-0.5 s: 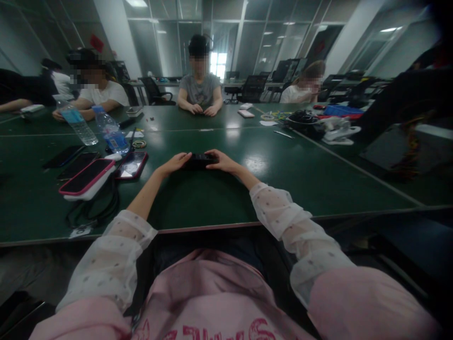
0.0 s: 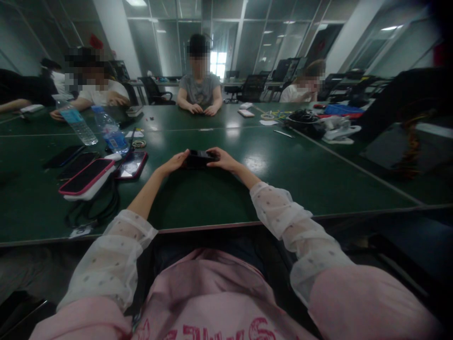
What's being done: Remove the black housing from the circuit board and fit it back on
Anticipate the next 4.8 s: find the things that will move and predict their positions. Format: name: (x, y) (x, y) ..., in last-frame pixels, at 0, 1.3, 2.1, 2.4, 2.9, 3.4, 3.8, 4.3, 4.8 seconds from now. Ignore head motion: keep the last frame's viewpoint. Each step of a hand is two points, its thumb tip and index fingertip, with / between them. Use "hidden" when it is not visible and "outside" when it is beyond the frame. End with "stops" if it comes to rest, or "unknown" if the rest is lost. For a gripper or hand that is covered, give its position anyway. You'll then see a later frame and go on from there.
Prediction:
black plastic housing: (200, 157) (229, 147) (229, 148) (224, 143) (204, 150) (202, 155) stops
right hand: (208, 166)/(207, 152) (228, 154)/(236, 144) (227, 153)/(236, 145) (225, 151)/(231, 142) (209, 158)/(209, 145) (208, 162)/(206, 149) (208, 163)/(207, 150) (208, 163)/(208, 150) (209, 166)/(208, 154)

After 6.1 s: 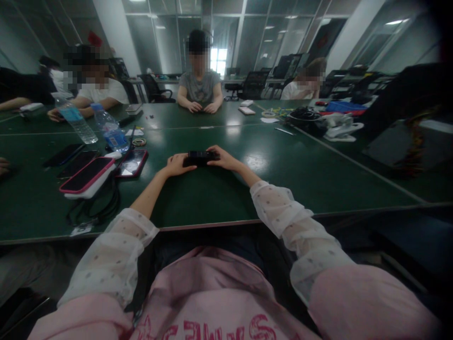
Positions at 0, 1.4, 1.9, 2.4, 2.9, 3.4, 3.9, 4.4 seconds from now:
black plastic housing: (202, 157) (203, 153) (214, 139) (234, 141) (236, 146) (235, 145) (235, 145) (211, 141)
right hand: (209, 165)/(207, 152) (207, 161)/(207, 149) (216, 145)/(221, 136) (233, 147)/(241, 139) (232, 152)/(246, 142) (231, 145)/(249, 129) (234, 148)/(242, 141) (214, 149)/(216, 136)

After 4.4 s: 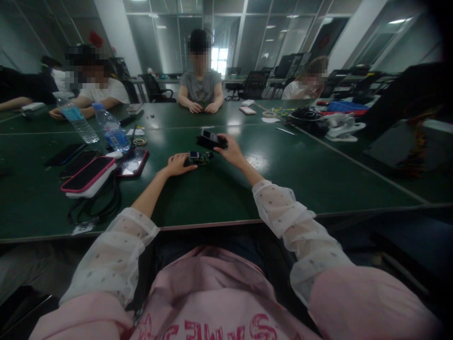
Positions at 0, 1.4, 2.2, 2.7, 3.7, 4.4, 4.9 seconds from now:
black plastic housing: (212, 141) (202, 157) (203, 156) (207, 147) (237, 146) (237, 145) (233, 144)
right hand: (215, 148)/(217, 135) (208, 166)/(205, 152) (207, 165)/(206, 151) (209, 155)/(212, 141) (231, 152)/(245, 142) (233, 148)/(244, 141) (234, 149)/(241, 141)

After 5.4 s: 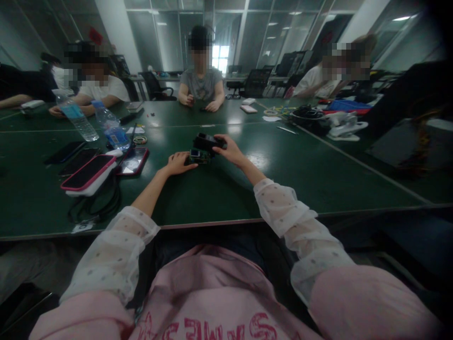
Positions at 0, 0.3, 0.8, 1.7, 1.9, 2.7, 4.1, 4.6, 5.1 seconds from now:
black plastic housing: (209, 143) (205, 148) (202, 156) (202, 156) (202, 156) (203, 156) (238, 139) (236, 144) (235, 144)
right hand: (213, 149)/(214, 137) (209, 154)/(209, 142) (208, 164)/(206, 150) (208, 166)/(207, 150) (208, 166)/(207, 150) (208, 165)/(207, 150) (236, 145)/(245, 137) (231, 147)/(245, 138) (231, 149)/(240, 140)

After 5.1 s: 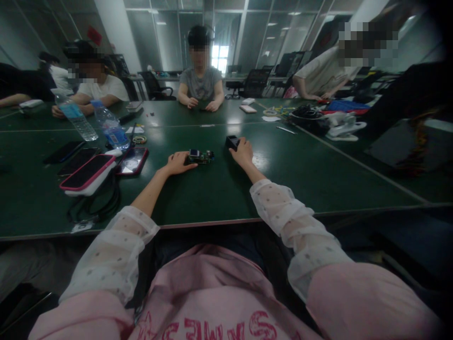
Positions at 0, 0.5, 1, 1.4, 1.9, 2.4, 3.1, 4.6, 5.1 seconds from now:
black plastic housing: (234, 144) (227, 142) (211, 140) (205, 148) (202, 155) stops
right hand: (230, 149)/(239, 140) (227, 147)/(233, 138) (212, 148)/(216, 135) (208, 156)/(208, 143) (208, 164)/(205, 150) (208, 166)/(206, 150) (208, 166)/(206, 150) (207, 164)/(208, 150) (206, 161)/(208, 147)

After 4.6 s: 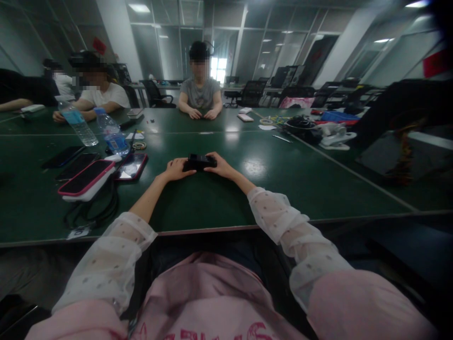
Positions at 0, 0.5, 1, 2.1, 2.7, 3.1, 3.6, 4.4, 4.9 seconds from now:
black plastic housing: (202, 161) (202, 159) (213, 145) (229, 151) (229, 151) (229, 151) (218, 145) (202, 160) (201, 162)
right hand: (206, 170)/(206, 157) (205, 168)/(207, 154) (213, 153)/(220, 143) (226, 152)/(237, 145) (226, 157)/(236, 149) (227, 156)/(236, 150) (219, 150)/(224, 141) (205, 167)/(204, 155) (205, 170)/(203, 157)

